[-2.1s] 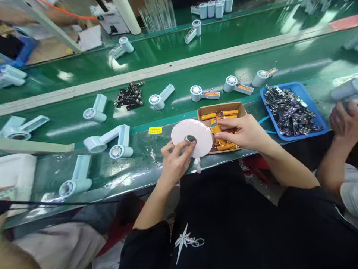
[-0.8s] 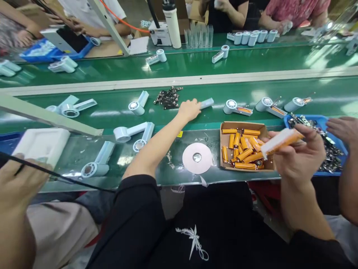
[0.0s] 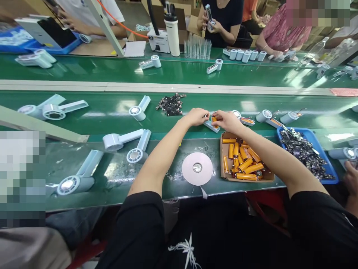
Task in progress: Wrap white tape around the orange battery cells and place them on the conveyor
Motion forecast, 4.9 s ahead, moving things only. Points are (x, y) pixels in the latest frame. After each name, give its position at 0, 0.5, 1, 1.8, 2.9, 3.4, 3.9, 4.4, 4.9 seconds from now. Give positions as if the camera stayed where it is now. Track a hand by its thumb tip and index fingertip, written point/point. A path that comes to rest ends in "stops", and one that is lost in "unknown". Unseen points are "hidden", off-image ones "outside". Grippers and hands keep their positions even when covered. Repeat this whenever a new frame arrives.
white tape roll: (197, 168) (197, 168) (192, 161) (207, 160) (195, 174) stops
orange battery cell: (214, 120) (214, 121) (243, 116) stops
orange battery cell: hidden hidden hidden (263, 164) hidden (265, 141) (213, 114) (216, 119) hidden
light blue fan housing: (209, 123) (212, 123) (244, 117) stops
light blue fan housing: (139, 149) (139, 149) (139, 149) (139, 149) (139, 149) (200, 123) (205, 122) (208, 123) (209, 120)
left hand: (206, 118)/(206, 120) (209, 115)/(209, 114) (192, 179)/(194, 168) (203, 176)/(212, 167) (174, 158)/(168, 149) (189, 125)/(193, 124) (199, 125)/(201, 124) (205, 118)/(206, 117) (210, 115)/(209, 114)
right hand: (212, 124)/(211, 117) (212, 129)/(210, 122) (246, 189)/(240, 174) (252, 164)/(247, 147) unknown

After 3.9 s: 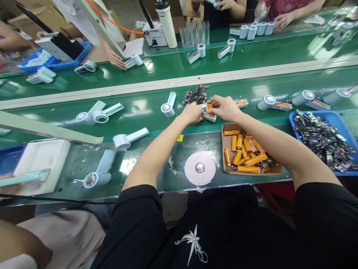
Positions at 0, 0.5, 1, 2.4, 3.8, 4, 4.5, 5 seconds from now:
white tape roll: (200, 168) (200, 168) (200, 168) (200, 168) (198, 170) (195, 171) (189, 167) (185, 168)
orange battery cell: (210, 107) (214, 111) hidden (241, 115) stops
light blue fan housing: (206, 115) (208, 116) (210, 113) (239, 121) stops
bunch of small black circuit boards: (196, 95) (196, 95) (196, 95) (217, 93) hidden hidden hidden hidden
left hand: (201, 119)/(203, 118) (206, 111)/(207, 110) (211, 107)/(211, 106) (211, 107)/(206, 92) (196, 181)/(202, 168) (189, 188)/(197, 175) (187, 185)/(190, 170) (183, 183)/(186, 174)
right hand: (207, 112)/(207, 104) (212, 115)/(212, 108) (210, 122)/(210, 115) (212, 108)/(211, 97) (307, 183)/(300, 176) (261, 192)/(256, 188) (217, 194)/(220, 192) (207, 212)/(212, 219)

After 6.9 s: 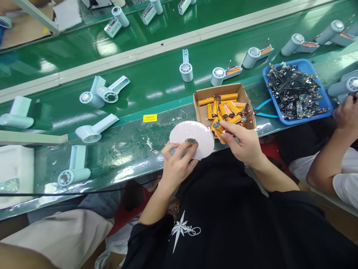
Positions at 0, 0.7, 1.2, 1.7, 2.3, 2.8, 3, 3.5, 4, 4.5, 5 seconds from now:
white tape roll: (192, 140) (202, 149) (170, 133) (170, 133) (170, 133) (170, 133) (171, 136) (162, 125) (172, 136) (186, 136) (184, 135)
orange battery cell: (220, 131) (232, 119) (266, 103) (270, 46) (210, 74) (218, 51) stops
orange battery cell: hidden hidden hidden hidden hidden hidden hidden hidden hidden (206, 116) (219, 109)
light blue fan housing: (186, 67) (186, 67) (186, 67) (204, 75) (206, 77) (204, 61) (235, 51) stops
left hand: (193, 152)/(197, 144) (206, 160)/(207, 151) (188, 92)/(183, 82) (201, 83)/(200, 83) (206, 70)/(208, 71) (197, 72)/(199, 68) (176, 145)/(179, 132) (173, 142)/(162, 130) (183, 148)/(174, 136) (192, 149)/(188, 138) (181, 148)/(189, 136)
right hand: (221, 135)/(213, 124) (243, 117)/(251, 94) (261, 114)/(271, 99) (268, 78)/(290, 58) (212, 83)/(209, 75) (236, 79)/(230, 74) (273, 135)/(265, 132) (196, 161)/(196, 159) unknown

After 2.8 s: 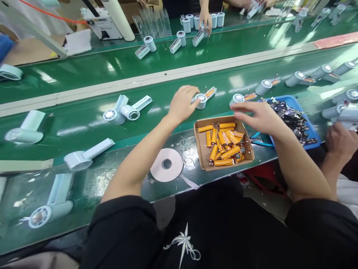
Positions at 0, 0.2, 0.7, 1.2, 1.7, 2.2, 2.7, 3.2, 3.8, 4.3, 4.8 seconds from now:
white tape roll: (167, 164) (169, 166) (163, 161) (171, 169) (186, 169) (184, 169) (196, 169) (204, 177) (179, 168) stops
orange battery cell: hidden hidden hidden hidden (204, 139) (215, 137) (219, 158) (230, 151) (272, 153) (256, 158) (200, 102)
light blue fan housing: (204, 98) (231, 92) stops
light blue fan housing: (136, 109) (136, 109) (136, 109) (136, 109) (136, 109) (136, 109) (136, 109) (136, 109) (136, 109) (187, 105) (188, 106)
left hand: (197, 104)/(198, 100) (174, 175)/(177, 160) (172, 175)/(162, 166) (182, 180)/(172, 167) (191, 179)/(187, 169) (180, 180)/(188, 168) (187, 177)/(202, 171) (210, 190)/(213, 180) (174, 110)/(170, 101) (177, 110)/(181, 108) (188, 103)/(190, 102)
right hand: (233, 115)/(227, 109) (272, 173)/(264, 168) (197, 201)/(196, 196) unknown

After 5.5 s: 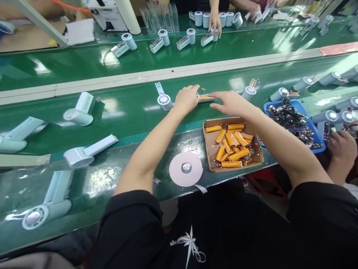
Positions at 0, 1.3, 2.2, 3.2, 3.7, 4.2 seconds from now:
white tape roll: (186, 168) (189, 164) (204, 162) (177, 159) stops
orange battery cell: (206, 98) (205, 85) stops
orange battery cell: hidden (214, 133) (239, 154) (269, 155) (278, 171) (223, 97)
light blue fan housing: (201, 98) (217, 93) stops
light blue fan housing: (163, 98) (163, 98) (163, 98) (185, 89) (208, 102) (213, 107)
left hand: (201, 100)/(202, 93) (184, 177)/(192, 166) (200, 179)/(221, 172) (204, 98)/(191, 89) (196, 110)/(199, 105) (208, 108)/(208, 108)
right hand: (212, 108)/(209, 100) (215, 139)/(211, 137) (232, 155)/(227, 142) (277, 165)/(287, 155) (280, 187)/(274, 159) (220, 101)/(219, 93)

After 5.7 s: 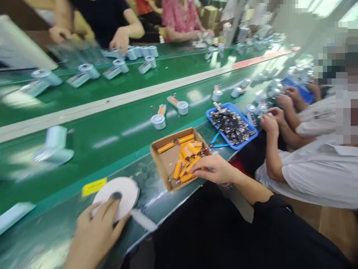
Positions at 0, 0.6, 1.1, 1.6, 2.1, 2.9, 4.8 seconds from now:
white tape roll: (116, 198) (119, 200) (140, 188) (154, 188) (154, 187) (133, 199) (133, 199)
orange battery cell: hidden hidden (164, 147) (173, 173) (188, 164) (203, 166) (159, 128)
light blue fan housing: (55, 147) (55, 147) (55, 147) (55, 147) (55, 147) (91, 132) (151, 128)
left hand: (127, 215)/(125, 202) (132, 215)/(123, 206) (146, 206)/(141, 195) (155, 202)/(157, 192) (172, 200)/(164, 190) (93, 128)/(91, 132) (150, 122)/(151, 123)
right hand: (190, 179)/(185, 173) (164, 168)/(161, 165) (159, 156)/(154, 144) (173, 178)/(177, 170) (179, 173)/(181, 156) (197, 178)/(202, 149) (157, 130)/(161, 129)

